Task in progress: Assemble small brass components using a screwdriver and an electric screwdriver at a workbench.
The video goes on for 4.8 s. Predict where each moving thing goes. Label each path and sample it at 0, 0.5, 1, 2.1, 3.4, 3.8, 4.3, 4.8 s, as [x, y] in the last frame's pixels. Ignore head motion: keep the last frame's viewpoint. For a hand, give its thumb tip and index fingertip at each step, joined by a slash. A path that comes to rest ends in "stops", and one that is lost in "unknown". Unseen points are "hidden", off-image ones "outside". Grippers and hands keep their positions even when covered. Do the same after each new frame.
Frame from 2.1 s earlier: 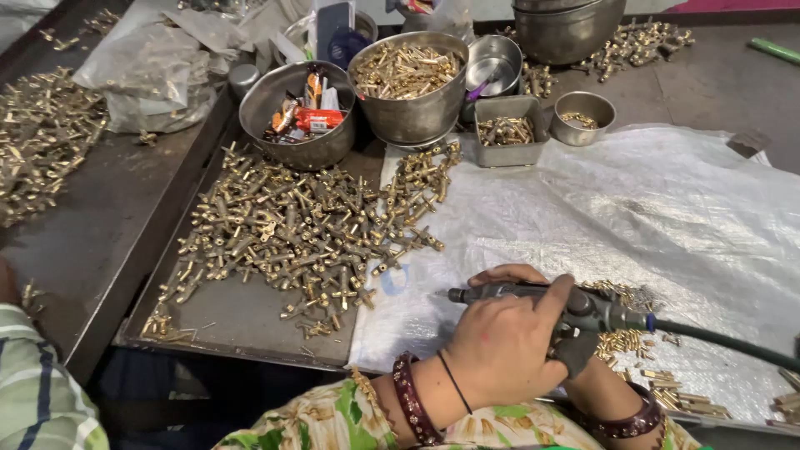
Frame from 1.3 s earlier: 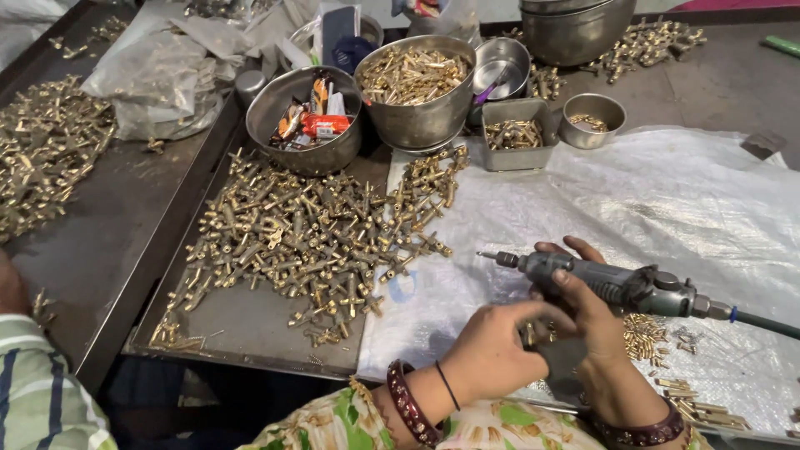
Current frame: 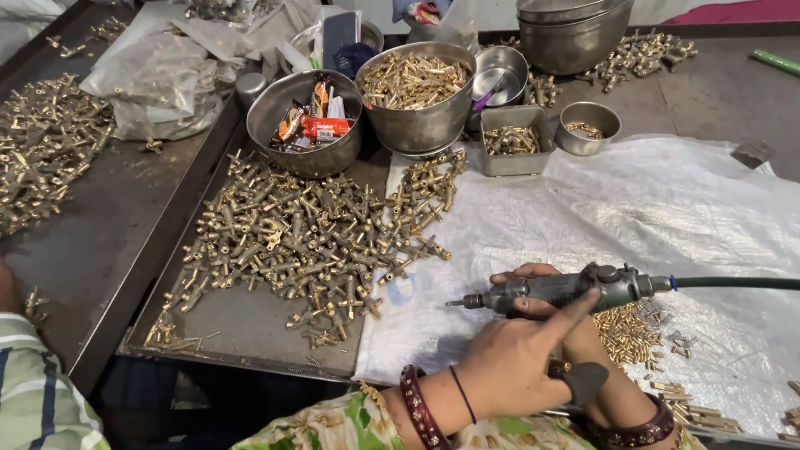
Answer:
grey powered screwdriver with green hose: [562, 291] [564, 289] [569, 284] [564, 321] [564, 340] stops
brass valve body: [559, 368] hidden hidden [554, 339] [547, 348] [539, 345] [537, 344] hidden
left hand: [591, 375]/[588, 282] [569, 406]/[597, 364] [561, 417]/[585, 394] [596, 349]/[599, 302] [574, 356]/[575, 325] [559, 355]/[585, 324] [552, 354]/[585, 313] [575, 354]/[578, 318]
right hand: [517, 305]/[518, 275] [523, 301]/[518, 273] [534, 290]/[528, 258] [540, 320]/[511, 290] [516, 366]/[506, 327] [521, 376]/[504, 327] [537, 344]/[523, 308] [525, 334]/[511, 301]

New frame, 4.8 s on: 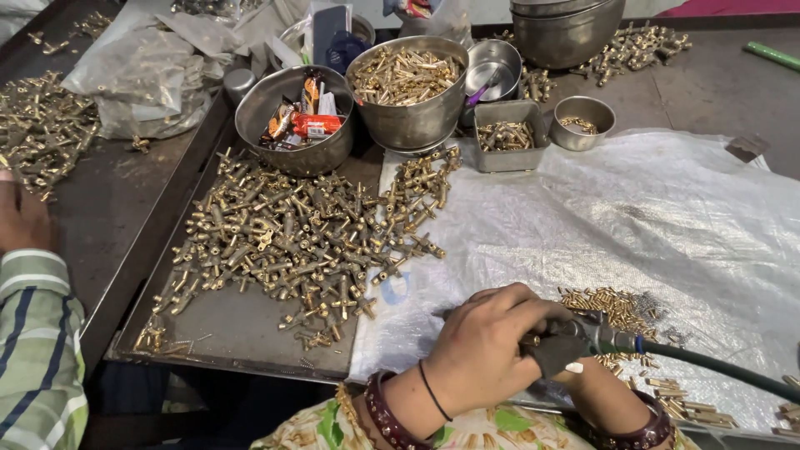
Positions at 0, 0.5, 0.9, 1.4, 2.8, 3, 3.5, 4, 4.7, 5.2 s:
grey powered screwdriver with green hose: [550, 333] [544, 327] [540, 331] [544, 330] [533, 295] [524, 287] [361, 184] [134, 188] [134, 194] [134, 194]
left hand: [562, 352]/[565, 316] [562, 351]/[581, 323] [562, 358]/[560, 322] [561, 352]/[565, 317] [482, 334]/[479, 288] [490, 354]/[483, 340] [364, 258]/[368, 236] [143, 197]/[155, 201] [288, 192]/[291, 183] [537, 338]/[540, 333]
right hand: [516, 330]/[501, 298] [519, 329]/[503, 297] [496, 352]/[475, 303] [501, 343]/[479, 299] [541, 287]/[516, 270] [530, 287]/[499, 270] [568, 318]/[563, 295] [598, 358]/[598, 343] [596, 352]/[595, 342] [593, 353]/[593, 337]

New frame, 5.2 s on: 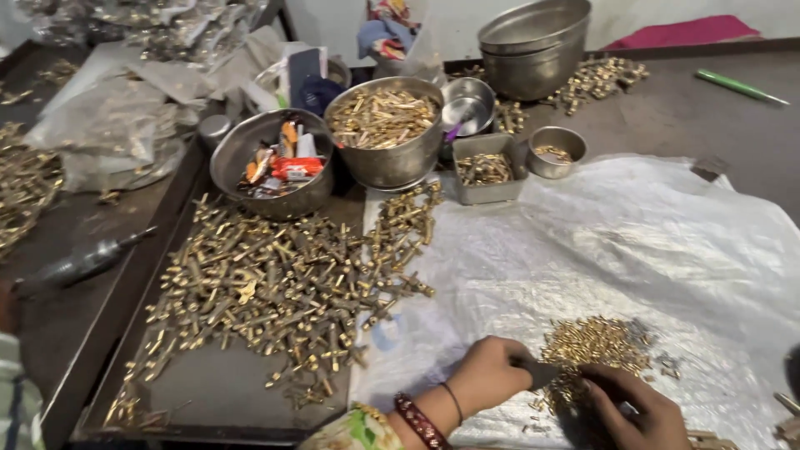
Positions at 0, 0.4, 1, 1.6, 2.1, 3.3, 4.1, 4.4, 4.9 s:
brass valve body: hidden hidden hidden hidden [499, 358] [487, 372] stops
left hand: [532, 377]/[535, 371] [493, 346]/[511, 359] [507, 336]/[512, 354] [494, 328]/[500, 318] [495, 327]/[499, 315] [250, 215]/[156, 217] [496, 343]/[497, 314] [527, 383]/[543, 369] [379, 311]/[365, 283]

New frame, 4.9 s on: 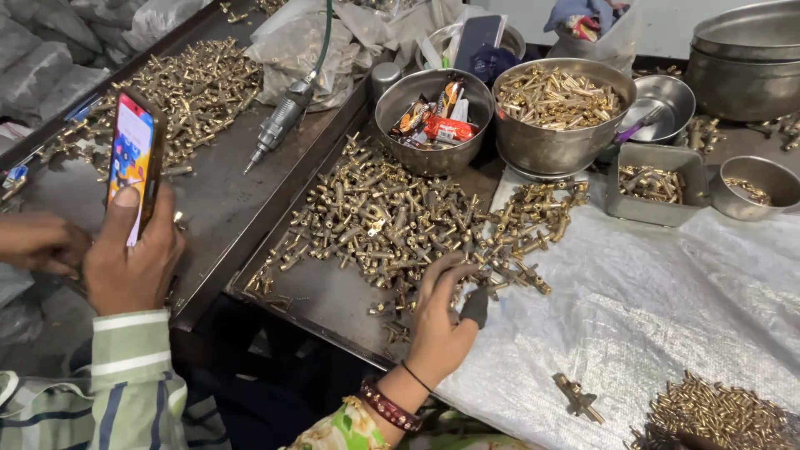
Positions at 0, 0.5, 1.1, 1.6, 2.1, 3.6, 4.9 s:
green-handled manual screwdriver: [82, 284] [82, 284] [82, 284] [375, 367] [647, 444] [660, 381] [659, 381]
brass valve body: [578, 397] [578, 397] [578, 397] [578, 397] hidden [597, 312] [597, 308]
left hand: [482, 300]/[476, 268] [343, 229]/[327, 213] [433, 255]/[437, 228] [480, 234]/[473, 218] [615, 434]/[645, 406] [615, 271]/[619, 306] [606, 274]/[622, 295]

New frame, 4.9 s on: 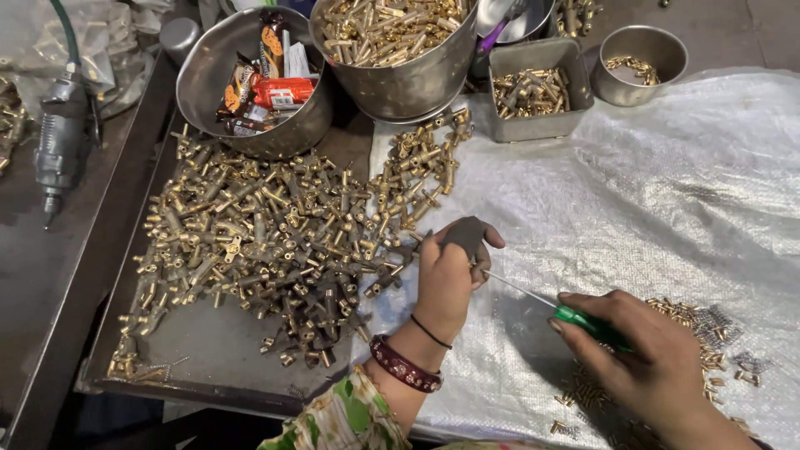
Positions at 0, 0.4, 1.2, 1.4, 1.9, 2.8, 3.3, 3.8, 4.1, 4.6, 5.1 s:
green-handled manual screwdriver: [565, 314] [564, 313] [571, 306] [569, 306] [568, 307] [542, 392] [526, 382] [525, 380] [517, 386] [521, 378] [522, 380]
brass valve body: [478, 266] [481, 266] [487, 268] [487, 269] [487, 269] [467, 308] [462, 313] stops
left hand: [477, 227]/[498, 247] [481, 232]/[503, 251] [484, 247]/[509, 254] [485, 246]/[509, 253] [486, 243]/[507, 254] [466, 285]/[487, 306] [459, 289]/[476, 312] stops
right hand: [563, 329]/[570, 303] [563, 329]/[568, 301] [565, 320]/[579, 302] [565, 322]/[580, 303] [560, 321]/[578, 295] [537, 397]/[552, 377] [516, 387]/[537, 360] [513, 383]/[536, 356] [514, 388]/[529, 364] [513, 382]/[536, 361] [512, 388]/[535, 359]

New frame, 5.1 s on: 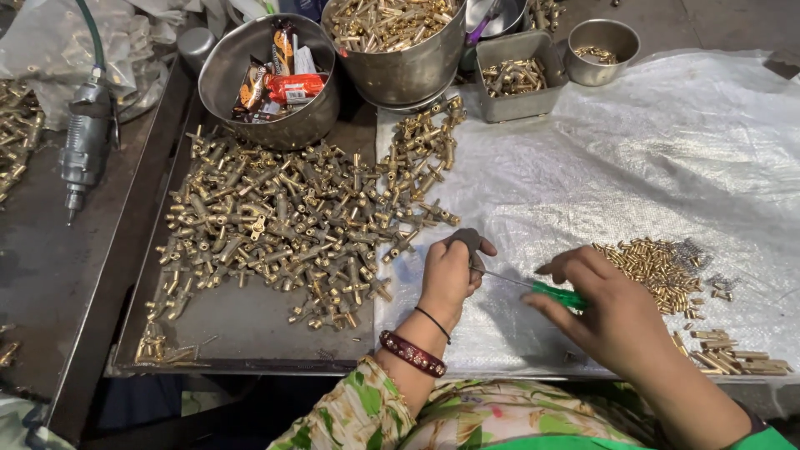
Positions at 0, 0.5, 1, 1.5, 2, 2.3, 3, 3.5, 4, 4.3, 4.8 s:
green-handled manual screwdriver: [541, 289] [541, 287] [539, 290] [540, 287] [604, 261] [607, 254] [543, 296] [536, 295] stops
brass valve body: [474, 266] [472, 269] [472, 269] [473, 268] [488, 252] [497, 242] stops
left hand: [472, 237]/[489, 255] [471, 238]/[488, 256] [471, 238]/[488, 255] [470, 239]/[487, 257] [489, 249]/[493, 235] [414, 258]/[410, 237] [471, 233]/[486, 261] [461, 228]/[480, 260] [464, 237]/[479, 256] stops
right hand: [531, 306]/[547, 278] [534, 302]/[548, 279] [531, 305]/[546, 282] [532, 303]/[543, 275] [595, 268]/[587, 270] [618, 262]/[611, 254] [543, 310]/[550, 287] [540, 312]/[543, 291] [535, 312]/[545, 288] [532, 306]/[546, 288] [530, 305]/[543, 285]

